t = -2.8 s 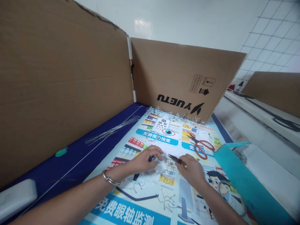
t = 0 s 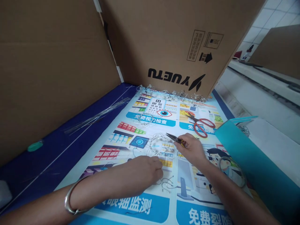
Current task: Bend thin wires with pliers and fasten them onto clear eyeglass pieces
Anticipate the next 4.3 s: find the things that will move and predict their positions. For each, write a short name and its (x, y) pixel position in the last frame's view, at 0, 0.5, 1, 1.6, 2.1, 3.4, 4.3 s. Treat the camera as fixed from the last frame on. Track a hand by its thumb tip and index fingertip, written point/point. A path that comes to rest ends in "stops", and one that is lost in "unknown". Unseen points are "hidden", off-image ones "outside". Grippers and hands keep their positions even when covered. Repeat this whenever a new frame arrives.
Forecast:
needle-nose pliers with black and yellow handles: (178, 140) (177, 140) (178, 140) (172, 147) (174, 146) (179, 138) (176, 143)
clear eyeglass pieces with attached wires: (161, 146) (161, 146) (161, 145) (162, 149) (162, 149) (162, 145) (161, 153)
left hand: (151, 176)/(157, 183) (157, 158)/(155, 162) (156, 139)/(155, 144) (157, 145)/(157, 148) (156, 138)/(157, 142) (154, 137)/(153, 141) (155, 137)/(157, 142)
right hand: (177, 143)/(177, 141) (177, 143)/(177, 141) (177, 144)/(177, 144) (172, 152)/(176, 155) (173, 150)/(178, 155) (182, 141)/(181, 138) (180, 143)/(177, 142)

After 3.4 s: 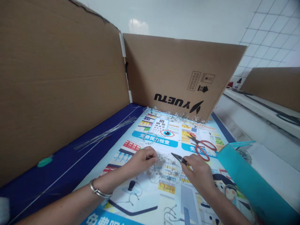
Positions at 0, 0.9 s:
needle-nose pliers with black and yellow handles: (181, 160) (178, 165)
clear eyeglass pieces with attached wires: (164, 167) (164, 176)

